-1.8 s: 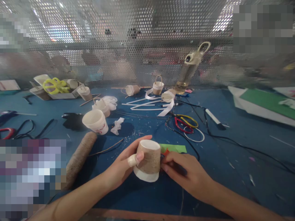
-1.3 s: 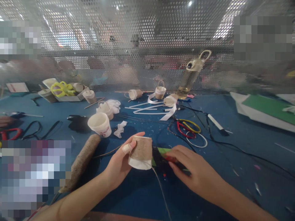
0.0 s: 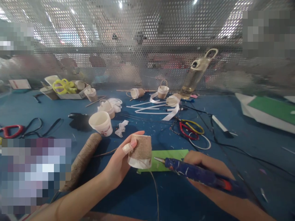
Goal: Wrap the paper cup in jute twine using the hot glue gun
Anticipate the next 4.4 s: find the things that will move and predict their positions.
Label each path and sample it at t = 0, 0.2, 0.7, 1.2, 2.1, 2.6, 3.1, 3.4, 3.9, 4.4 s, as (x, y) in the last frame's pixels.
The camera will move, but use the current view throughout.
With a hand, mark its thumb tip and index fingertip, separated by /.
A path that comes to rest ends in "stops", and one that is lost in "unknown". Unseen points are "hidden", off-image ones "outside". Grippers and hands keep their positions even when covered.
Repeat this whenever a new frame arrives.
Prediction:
blue hot glue gun: (201, 176) (201, 182) (198, 184) (196, 186) (193, 187) (191, 188) (193, 186) (194, 184) (194, 186) (194, 183)
jute twine strand: (154, 182) (157, 184) (160, 183) (163, 183) (164, 185) (168, 189) (164, 185) (163, 184) (163, 185) (160, 185)
left hand: (136, 139)/(143, 133) (141, 142)/(146, 135) (143, 144)/(144, 136) (143, 144)/(144, 135) (146, 145)/(143, 136) (148, 148)/(143, 136) (145, 145)/(143, 135) (144, 144)/(142, 134) (144, 145)/(143, 134) (141, 143)/(142, 134)
right hand: (185, 172)/(190, 175) (184, 176)/(193, 181) (188, 177)/(197, 180) (188, 173)/(195, 179) (190, 175)/(194, 180) (187, 175)/(193, 181) (189, 176)/(193, 180) (190, 176)/(194, 179) (189, 174)/(194, 180) (193, 180)/(195, 179)

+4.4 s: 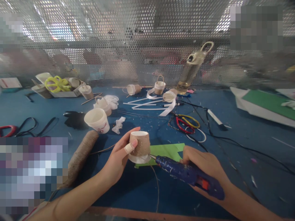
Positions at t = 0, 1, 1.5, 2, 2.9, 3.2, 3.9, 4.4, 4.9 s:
twine-wrapped paper cup: (139, 147) (140, 148) (142, 149) (131, 140) (135, 144) (139, 146) (143, 148) (147, 151) (149, 156)
blue hot glue gun: (189, 174) (193, 172) (192, 174) (172, 160) (171, 152) (166, 151) stops
jute twine strand: (156, 178) (151, 177) (156, 178) (143, 174) (149, 173) (154, 173) (164, 162) (166, 162) (167, 164)
left hand: (137, 138)/(139, 129) (136, 136)/(142, 131) (138, 138)/(143, 131) (122, 132)/(128, 122) (130, 134)/(134, 125) (136, 137)/(138, 127) (143, 144)/(141, 129) (144, 145)/(145, 131) (145, 150)/(148, 134)
right hand: (188, 172)/(190, 170) (186, 169)/(193, 169) (185, 169)/(193, 172) (169, 161)/(170, 158) (176, 160)/(168, 145) (171, 166)/(174, 166) (166, 164)/(167, 165) (168, 160)/(172, 168) (167, 162)/(174, 169)

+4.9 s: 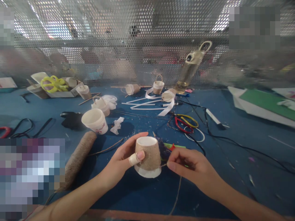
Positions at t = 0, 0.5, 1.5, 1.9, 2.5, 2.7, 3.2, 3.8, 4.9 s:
twine-wrapped paper cup: (148, 157) (149, 159) (150, 159) (147, 157) (137, 144) (136, 145) (135, 145) (135, 145) (138, 149)
blue hot glue gun: (166, 152) (166, 152) (166, 152) (166, 152) (169, 153) (168, 153) (172, 154) (185, 145) (191, 178)
jute twine strand: (165, 165) (165, 165) (163, 164) (162, 164) (156, 172) (156, 170) (148, 174) (146, 174) (153, 179)
left hand: (143, 151)/(147, 135) (144, 155)/(148, 136) (146, 158)/(149, 136) (145, 150)/(147, 134) (129, 133)/(138, 128) (129, 134)/(136, 128) (128, 132)/(138, 129) (128, 132)/(138, 128) (135, 137)/(141, 132)
right hand: (166, 163)/(173, 170) (165, 164)/(173, 172) (164, 162)/(168, 170) (163, 165)/(164, 170) (178, 152)/(166, 145) (182, 156)/(167, 146) (185, 158)/(173, 150) (183, 149)/(182, 145) (179, 170)/(189, 174)

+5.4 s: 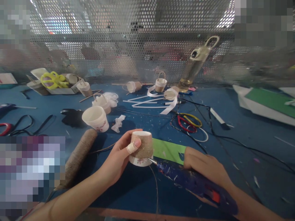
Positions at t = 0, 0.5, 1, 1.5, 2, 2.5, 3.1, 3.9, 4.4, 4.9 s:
jute twine strand: (155, 179) (156, 179) (159, 181) (155, 180) (151, 178) (155, 179) (146, 180) (147, 182) (142, 181) (151, 181)
left hand: (140, 138)/(143, 132) (143, 139)/(142, 132) (145, 142)/(143, 133) (146, 144)/(143, 134) (141, 137)/(139, 131) (144, 141)/(140, 132) (137, 136)/(141, 130) (137, 136)/(143, 131) (134, 134)/(142, 130) (141, 140)/(143, 131)
right hand: (184, 166)/(190, 175) (183, 165)/(188, 176) (182, 164)/(185, 175) (182, 164)/(182, 174) (184, 165)/(190, 173) (184, 168)/(187, 175) (184, 166)/(192, 174) (185, 163)/(190, 176) (184, 169)/(192, 175) (183, 163)/(187, 176)

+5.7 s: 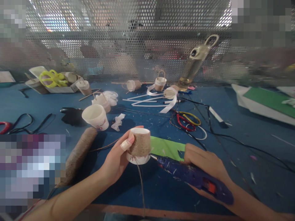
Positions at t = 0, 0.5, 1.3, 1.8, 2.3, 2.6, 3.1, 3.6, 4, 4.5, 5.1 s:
twine-wrapped paper cup: (139, 146) (137, 144) (145, 147) (147, 150) (150, 153) (151, 154) (153, 156) (153, 158) (152, 158) (148, 149) (139, 142)
blue hot glue gun: (194, 177) (171, 151) (169, 150) stops
jute twine strand: (141, 179) (141, 176) (164, 165) (165, 162) (166, 164) (166, 164) (167, 165) (167, 165) (164, 167) (166, 163) (158, 171)
left hand: (133, 134)/(142, 128) (132, 132)/(139, 126) (145, 143)/(143, 129) (148, 143)/(146, 132) (149, 146)/(150, 135) (149, 146)/(151, 136) (151, 149)/(153, 137) (150, 154)/(155, 137) (155, 162)/(155, 136) (142, 140)/(148, 130) (131, 129)/(140, 125)
right hand: (184, 163)/(190, 171) (164, 164)/(167, 141) (166, 173)/(161, 163) (168, 161)/(169, 168) (168, 162)/(171, 169) (168, 162)/(171, 170) (169, 163)/(172, 171) (169, 164)/(172, 172) (165, 166)/(167, 171) (168, 163)/(169, 168) (181, 156)/(168, 145)

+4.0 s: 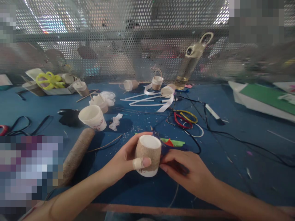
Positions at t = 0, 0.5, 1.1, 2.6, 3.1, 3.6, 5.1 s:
twine-wrapped paper cup: (148, 156) (144, 148) (135, 141) (137, 143) stops
blue hot glue gun: (166, 148) (166, 148) (166, 149) (190, 165) (189, 166) (189, 167) (184, 169)
jute twine strand: (160, 165) (162, 161) (154, 168) (154, 172) (156, 172) (157, 172) (160, 174)
left hand: (150, 160)/(151, 134) (138, 139)/(144, 128) (127, 129)/(137, 125) (133, 131)/(140, 126) (135, 131)/(140, 126) (134, 131)/(139, 126) (135, 133)/(137, 125)
right hand: (161, 164)/(163, 168) (164, 161)/(165, 166) (178, 153)/(165, 143) (178, 164)/(188, 166) (177, 166)/(189, 166) (176, 167)/(189, 166) (175, 163)/(184, 166)

